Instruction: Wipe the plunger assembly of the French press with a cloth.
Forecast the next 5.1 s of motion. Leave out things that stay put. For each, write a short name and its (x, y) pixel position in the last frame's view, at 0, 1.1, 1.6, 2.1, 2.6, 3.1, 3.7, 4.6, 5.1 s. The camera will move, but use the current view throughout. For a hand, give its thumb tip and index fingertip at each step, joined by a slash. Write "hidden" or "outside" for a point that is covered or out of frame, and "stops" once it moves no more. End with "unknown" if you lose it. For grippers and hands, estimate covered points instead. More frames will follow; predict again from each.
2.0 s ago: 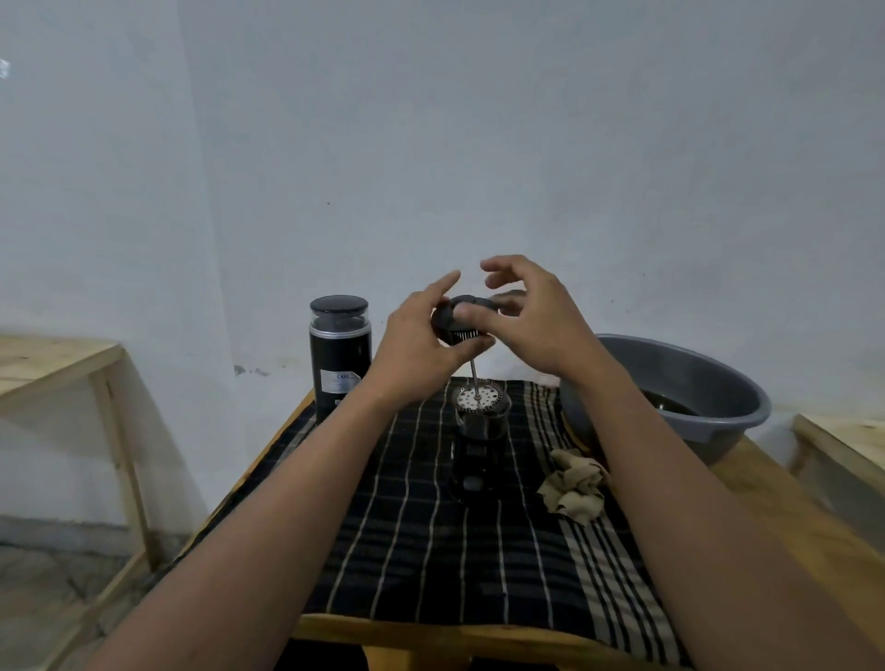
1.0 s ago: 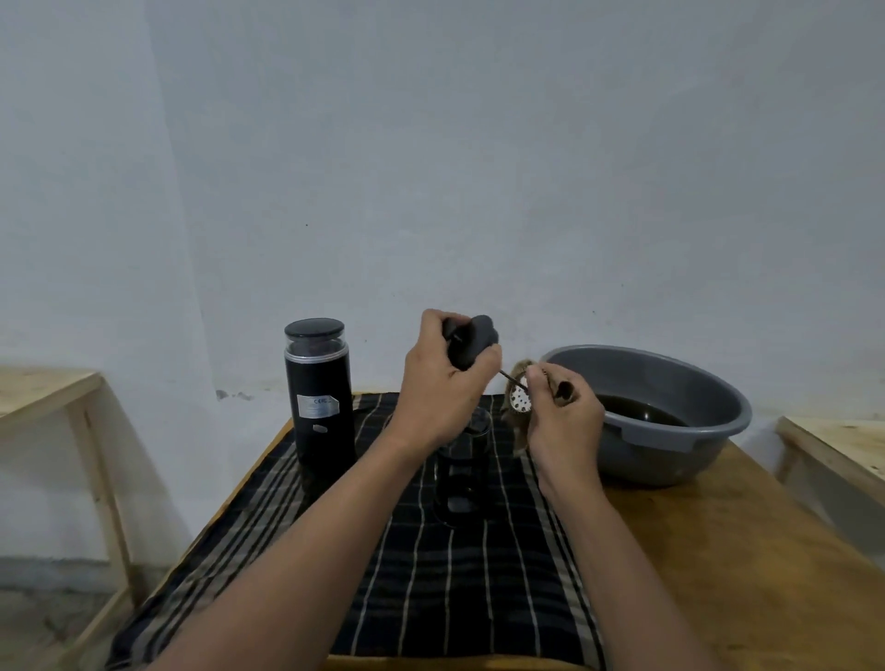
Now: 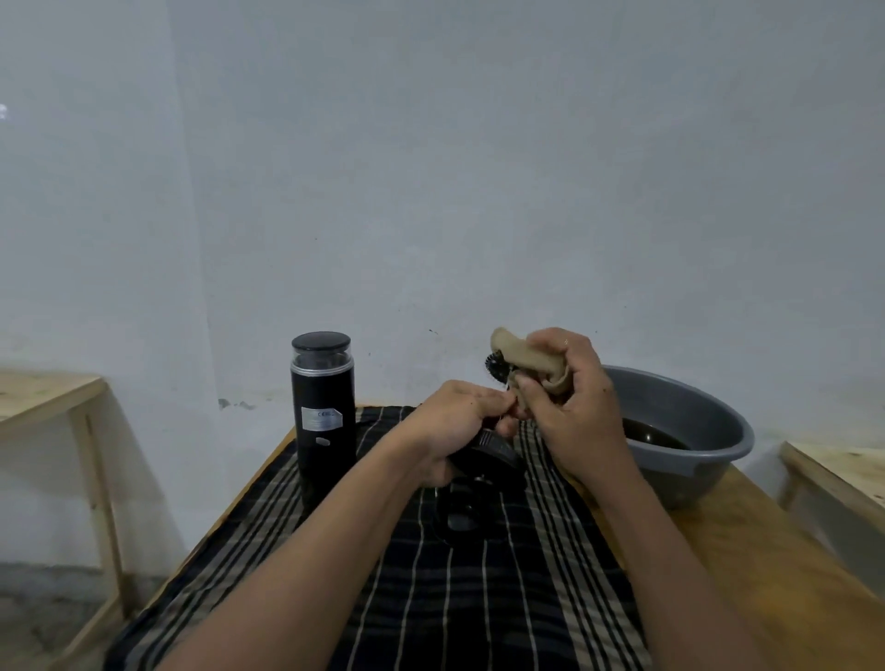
French press plunger with black lid: (503, 422) (519, 415) (540, 459) (562, 538) (580, 535) (581, 537) (577, 545) (577, 545) (563, 543)
tan wiping cloth: (532, 362) (572, 376) (594, 439) (581, 579) (584, 581) (599, 574) (577, 603) (581, 571) (560, 594)
left hand: (512, 394)/(520, 420) (514, 389)/(518, 355) (546, 407)/(558, 433) (598, 537)/(579, 504) (604, 503)/(598, 499) (610, 495)/(590, 506) (639, 516)/(607, 513) (615, 499)/(633, 469) (608, 485)/(559, 488)
right hand: (521, 378)/(525, 338) (564, 360)/(544, 376) (571, 427)/(582, 455) (565, 555)/(565, 545) (561, 604)/(586, 596) (582, 580)/(595, 586) (550, 582)/(568, 577) (559, 581)/(561, 571) (529, 594)/(560, 579)

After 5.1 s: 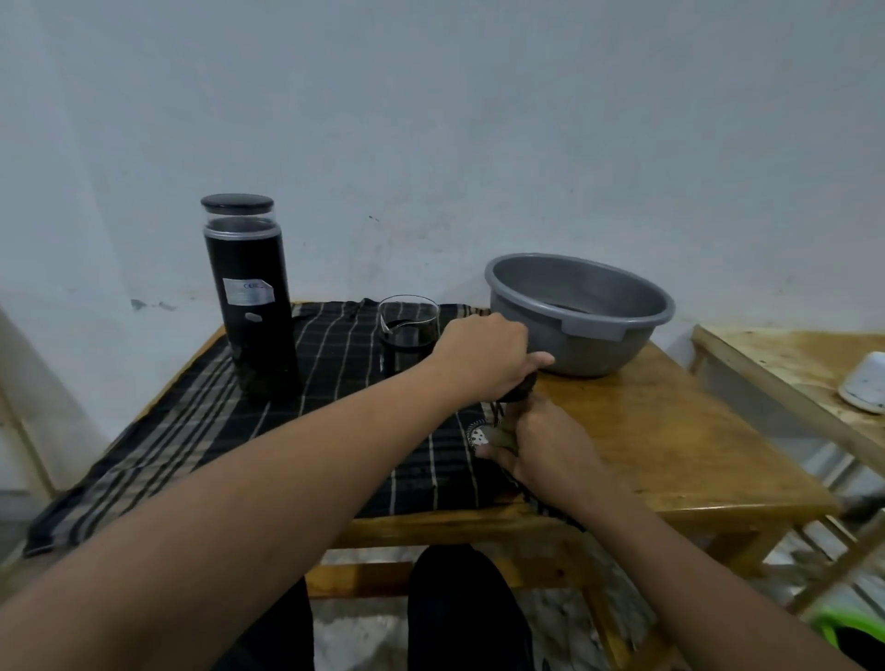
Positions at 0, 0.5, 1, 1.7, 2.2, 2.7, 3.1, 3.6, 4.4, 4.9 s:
French press plunger with black lid: (503, 401) (507, 398) (510, 404) (497, 420) (503, 428) (506, 420) (501, 421) (507, 426) (525, 364) (536, 341)
tan wiping cloth: (499, 439) (515, 430) (561, 415) (520, 432) (502, 412) (539, 424) (493, 404) (523, 419) (590, 376) (546, 362)
left hand: (547, 345)/(501, 354) (556, 349)/(517, 358) (551, 383)/(511, 354) (521, 463)/(471, 375) (505, 458)/(478, 378) (521, 448)/(466, 356) (535, 461)/(460, 348) (540, 460)/(465, 343) (536, 321)/(512, 292) (484, 332)/(526, 361)
right hand: (471, 446)/(500, 433) (499, 434)/(530, 457) (557, 358)/(539, 364) (506, 419)/(498, 421) (514, 421)/(504, 422) (534, 415)/(519, 418) (505, 412)/(508, 434) (519, 411)/(510, 420) (601, 346)/(585, 341) (556, 352)/(542, 342)

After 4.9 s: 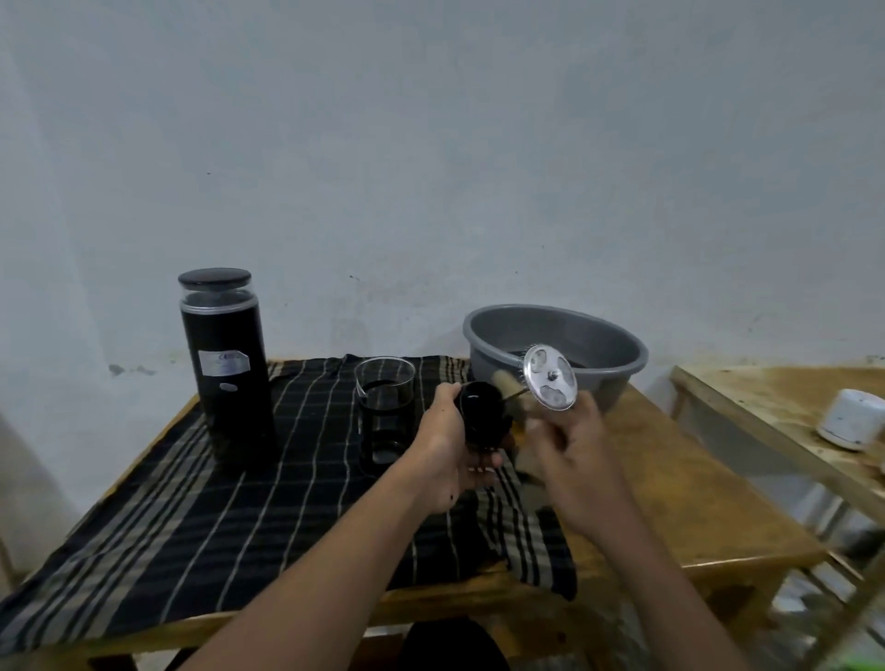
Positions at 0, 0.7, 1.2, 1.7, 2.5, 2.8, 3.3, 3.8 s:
French press plunger with black lid: (512, 397) (525, 416) (494, 398) (525, 425) (507, 473) (513, 445) (477, 377) (509, 397)
tan wiping cloth: (520, 422) (505, 487) (516, 480) (502, 422) (503, 442) (511, 473) (507, 488) (479, 496)
left hand: (459, 391)/(503, 418) (458, 386)/(499, 410) (440, 370)/(491, 386) (462, 365)/(505, 389) (457, 345)/(516, 396) (443, 352)/(503, 380) (425, 366)/(477, 361) (441, 358)/(490, 371)
right hand: (529, 411)/(514, 402) (487, 433)/(468, 427) (525, 423)/(507, 425) (501, 430)/(495, 405) (497, 411)/(462, 392) (515, 399)/(487, 383) (508, 416)/(478, 405) (477, 413)/(456, 418)

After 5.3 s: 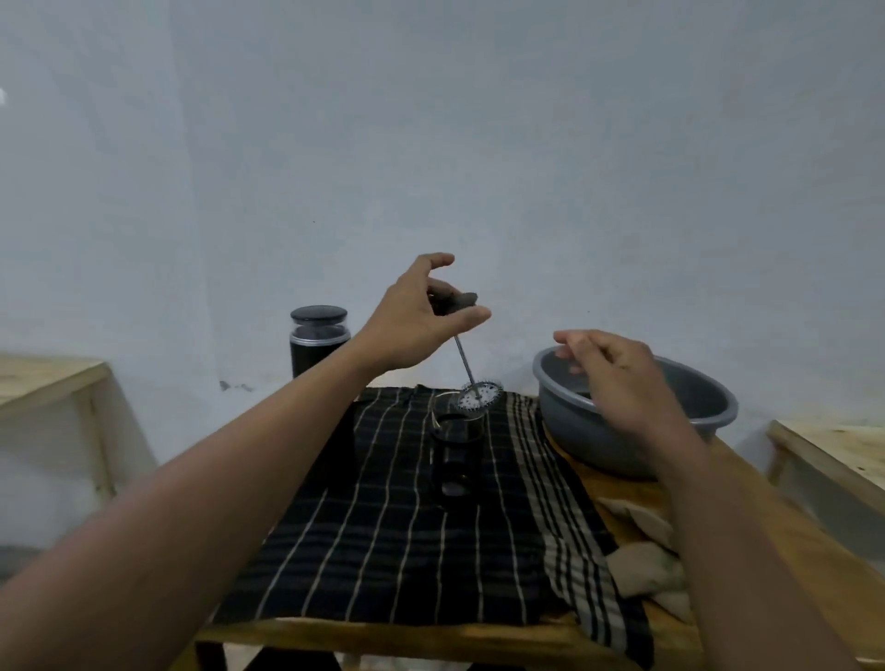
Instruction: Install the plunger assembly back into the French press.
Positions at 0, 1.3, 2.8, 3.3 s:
French press plunger with black lid: (462, 349) (457, 383) (460, 420) (474, 349)
glass French press carafe with black frame: (458, 447) (458, 447) (458, 449) (473, 366)
left hand: (484, 310)/(456, 264) (444, 364)/(440, 364) (442, 395)/(447, 407) (453, 340)/(462, 345)
right hand: (575, 328)/(551, 331) (473, 345)/(484, 343) (480, 403)/(487, 387) (489, 322)/(475, 332)

